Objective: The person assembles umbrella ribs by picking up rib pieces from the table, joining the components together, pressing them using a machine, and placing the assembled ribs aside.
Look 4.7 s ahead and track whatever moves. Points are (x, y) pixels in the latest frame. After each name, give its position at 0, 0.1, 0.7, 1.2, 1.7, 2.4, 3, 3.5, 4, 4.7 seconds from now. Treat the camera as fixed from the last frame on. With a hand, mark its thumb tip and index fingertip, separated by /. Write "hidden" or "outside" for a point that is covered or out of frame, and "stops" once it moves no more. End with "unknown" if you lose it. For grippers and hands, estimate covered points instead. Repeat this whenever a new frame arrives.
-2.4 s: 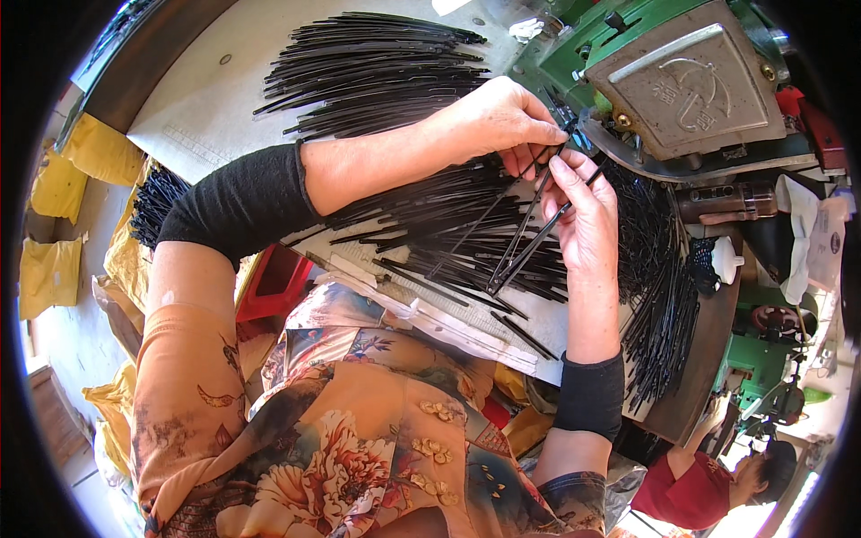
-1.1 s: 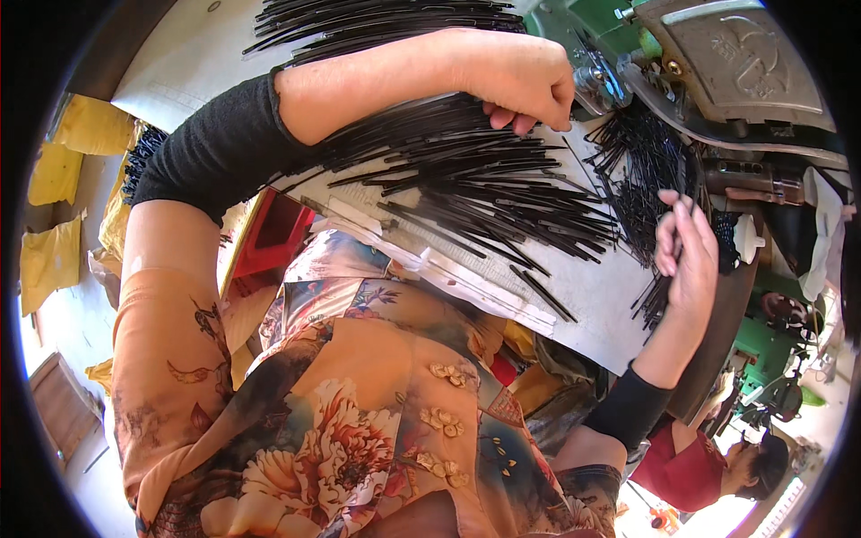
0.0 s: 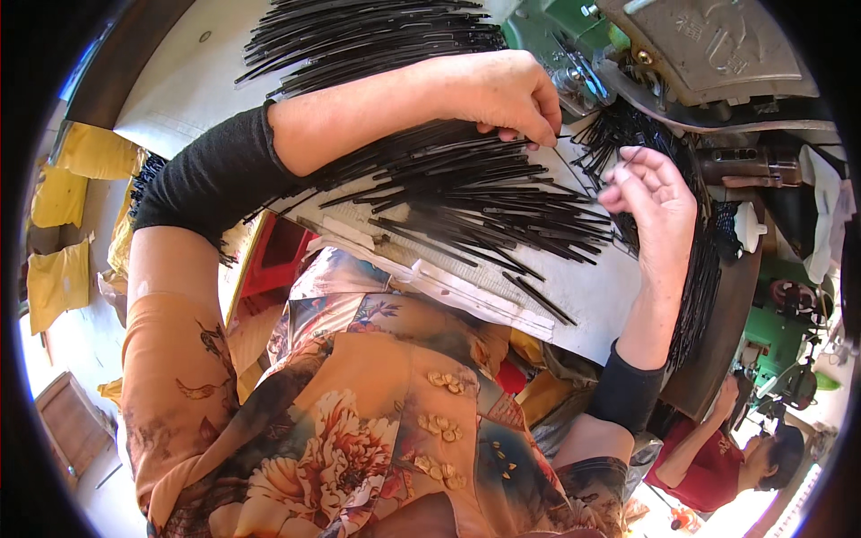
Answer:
short black rib strut: (535, 139) (536, 133) (542, 91) (543, 89) (545, 78) (584, 140) (570, 153) (576, 160) (584, 172) (555, 182)
thin black rib link wire: (612, 182) (603, 147) (579, 130) (577, 128) (588, 118) (617, 134) (600, 131) (597, 130) (593, 130) (565, 109)
black channel rib: hidden hidden hidden hidden hidden hidden hidden hidden (435, 14) (492, 67)
left hand: (550, 143)/(543, 138) (556, 145)/(550, 135) (564, 91)/(556, 92) (563, 93)/(559, 93) (578, 78)/(561, 87) (597, 132)/(572, 144) (411, 18)/(406, 13) (408, 14)/(411, 10) (431, 22)/(428, 15) (527, 68)/(516, 75)
right hand: (617, 174)/(616, 161) (631, 144)/(629, 137) (581, 148)/(570, 125) (581, 148)/(569, 126) (592, 131)/(579, 110) (645, 134)/(631, 113) (631, 129)/(612, 117) (631, 128)/(611, 118) (626, 125)/(607, 117) (552, 131)/(542, 112)

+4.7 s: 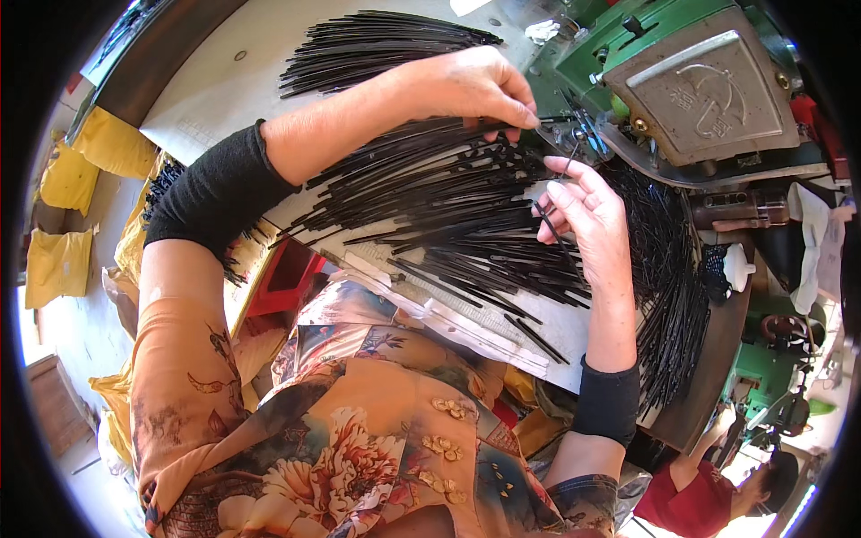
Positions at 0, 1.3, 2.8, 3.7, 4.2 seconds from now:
short black rib strut: (554, 231) (563, 231) (561, 183) (587, 138) (588, 135)
black channel rib: (504, 122) (518, 141) (525, 172) (565, 124) (567, 122)
left hand: (537, 125)/(525, 130) (549, 138)/(538, 148) (538, 179)/(516, 184) (567, 114)/(551, 125) (567, 114)/(551, 123)
right hand: (555, 185)/(547, 166) (564, 178)/(555, 160) (586, 185)/(566, 163) (633, 175)/(624, 162) (636, 171)/(626, 157)

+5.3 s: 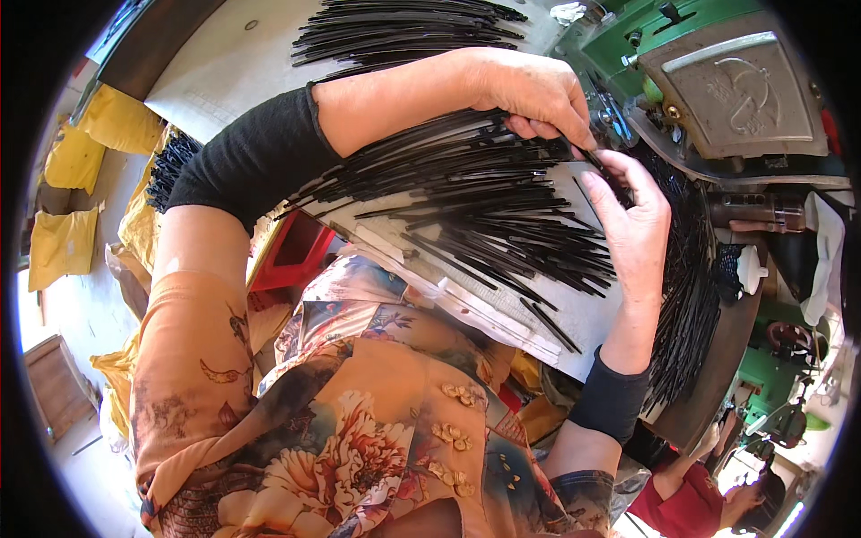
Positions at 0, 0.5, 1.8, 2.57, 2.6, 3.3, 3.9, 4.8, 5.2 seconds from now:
short black rib strut: (605, 175) (598, 230) (555, 250) (545, 244) (544, 244) (573, 251) (576, 252) (574, 245) (584, 255)
black channel rib: (592, 157) (592, 196) (569, 210) (567, 205) (566, 205) (592, 223) (597, 226) (595, 222) (600, 218)
long thin black rib: hidden hidden (492, 134) (500, 141) (500, 141) (498, 176) (519, 187) (513, 180) (573, 229)
left hand: (591, 150)/(568, 156) (535, 142)/(530, 128) (592, 116)/(597, 112) (610, 115)/(602, 118) (611, 116)/(600, 119) (610, 119)/(598, 125) (609, 124)/(601, 133) (612, 120)/(594, 135) (622, 132)/(592, 140)
right hand: (590, 177)/(600, 160) (590, 197)/(585, 178) (580, 195)/(574, 170) (585, 179)/(579, 168) (584, 179)/(578, 168) (601, 171)/(593, 164) (602, 168)/(591, 160) (601, 160)/(588, 153) (609, 166)/(585, 168)

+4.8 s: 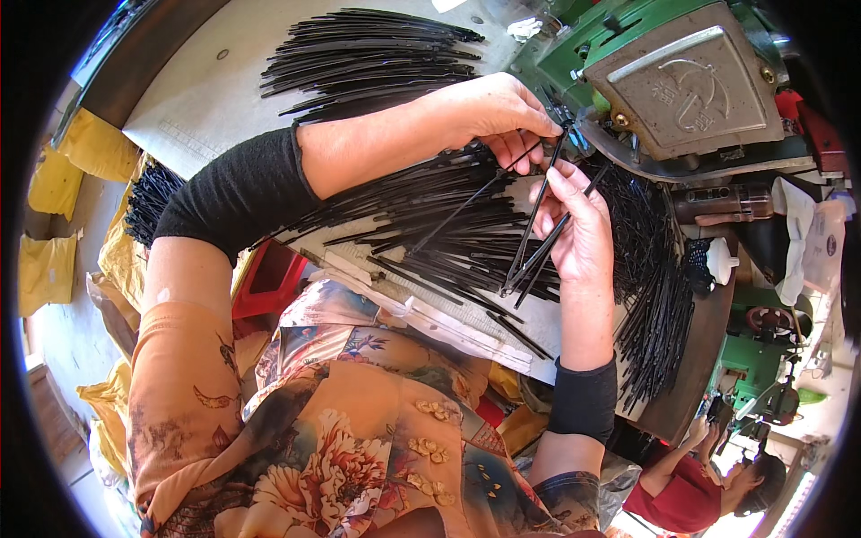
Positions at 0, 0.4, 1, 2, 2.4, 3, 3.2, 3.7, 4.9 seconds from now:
black channel rib: (556, 231) (560, 227) (706, 272) hidden hidden hidden hidden hidden hidden
long thin black rib: (474, 198) (534, 240) hidden hidden hidden hidden hidden hidden hidden
short black rib strut: hidden hidden hidden (498, 180) (507, 171) (518, 175) (517, 181) (514, 163) (526, 140)
thin black rib link wire: hidden hidden hidden (605, 208) (587, 200) (550, 195) (544, 197) (552, 194) (563, 169)
left hand: (567, 132)/(550, 148) (577, 143)/(549, 153) (520, 192)/(504, 192) (507, 176)/(499, 171) (519, 175)/(518, 164) (531, 176)/(532, 170) (533, 184)/(533, 175) (529, 163)/(537, 152) (509, 154)/(503, 139)
right hand: (557, 172)/(545, 166) (565, 177)/(543, 180) (693, 290)/(689, 281) (613, 217)/(615, 210) (594, 200)/(597, 193) (557, 183)/(550, 177) (555, 183)/(546, 185) (559, 188)/(552, 192) (566, 167)/(561, 168)

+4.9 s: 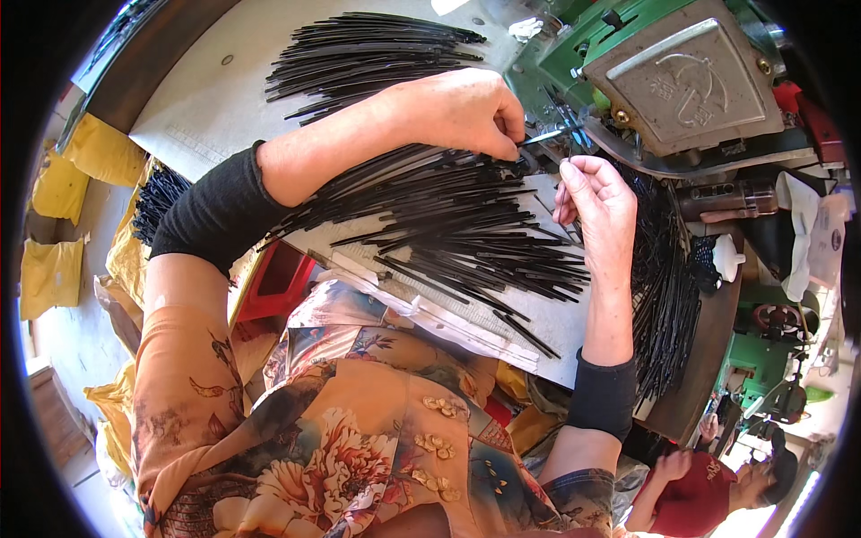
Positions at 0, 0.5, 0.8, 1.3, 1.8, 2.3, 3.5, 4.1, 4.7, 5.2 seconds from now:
short black rib strut: (527, 140) (530, 145) (529, 143) (529, 128) (533, 132) (557, 184) (530, 228) (555, 234) (554, 232) (545, 222)
thin black rib link wire: (565, 168) (560, 170) (559, 169) (563, 150) (569, 156) (588, 173) (538, 168) (554, 158) stops
black channel rib: hidden hidden hidden hidden hidden hidden (479, 132) (498, 135) stops
left hand: (511, 154)/(505, 140) (507, 156)/(499, 149) (507, 153)/(501, 146) (515, 137)/(510, 131) (523, 144)/(511, 143) (542, 198)/(526, 197) (512, 130)/(510, 113) (538, 132)/(535, 117) (539, 133)/(537, 117) (550, 133)/(539, 143)
right hand: (568, 166)/(563, 167) (566, 166)/(559, 168) (566, 167)/(558, 167) (570, 151)/(562, 150) (577, 157)/(570, 151) (614, 175)/(602, 164) (532, 180)/(520, 168) (552, 169)/(540, 155) (549, 170)/(538, 156) (549, 168)/(529, 158)

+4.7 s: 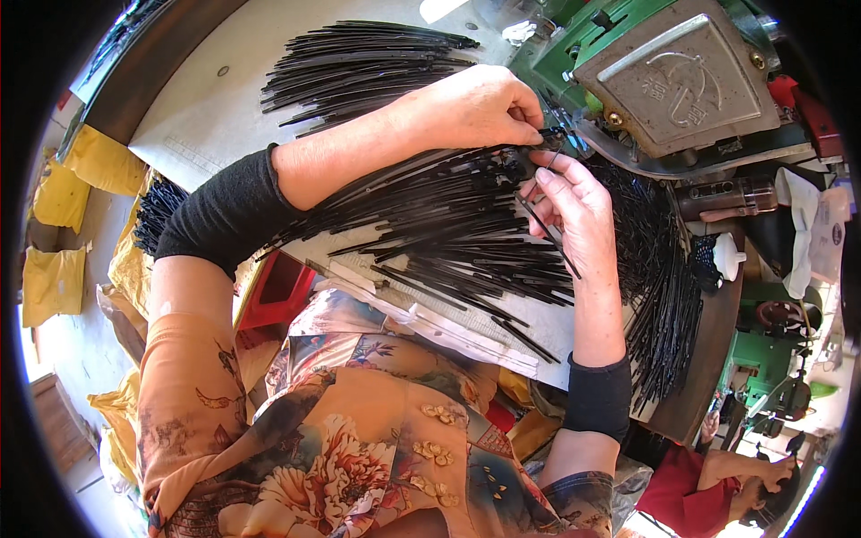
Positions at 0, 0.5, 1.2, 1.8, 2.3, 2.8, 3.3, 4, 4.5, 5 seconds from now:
short black rib strut: (550, 237) (541, 227) (524, 174) (538, 173) (565, 166) (569, 161) (572, 153) (576, 140) (571, 140) (563, 167)
black channel rib: (495, 144) (491, 144) (498, 171) (507, 170) (535, 154) (534, 147) (540, 142) (551, 121) (546, 123) (544, 152)
left hand: (533, 137)/(531, 121) (544, 137)/(534, 147) (518, 166)/(510, 164) (506, 178)/(501, 171) (524, 146)/(507, 151) (524, 138)/(510, 151) (531, 131)/(525, 139) (551, 119)/(543, 127) (546, 119)/(535, 128) (540, 148)/(520, 154)
right hand: (544, 174)/(533, 160) (544, 172)/(524, 162) (504, 203)/(483, 198) (548, 188)/(531, 178) (593, 175)/(577, 166) (600, 177)/(586, 167) (606, 175)/(590, 161) (619, 167)/(603, 155) (612, 168)/(598, 157) (593, 174)/(593, 165)

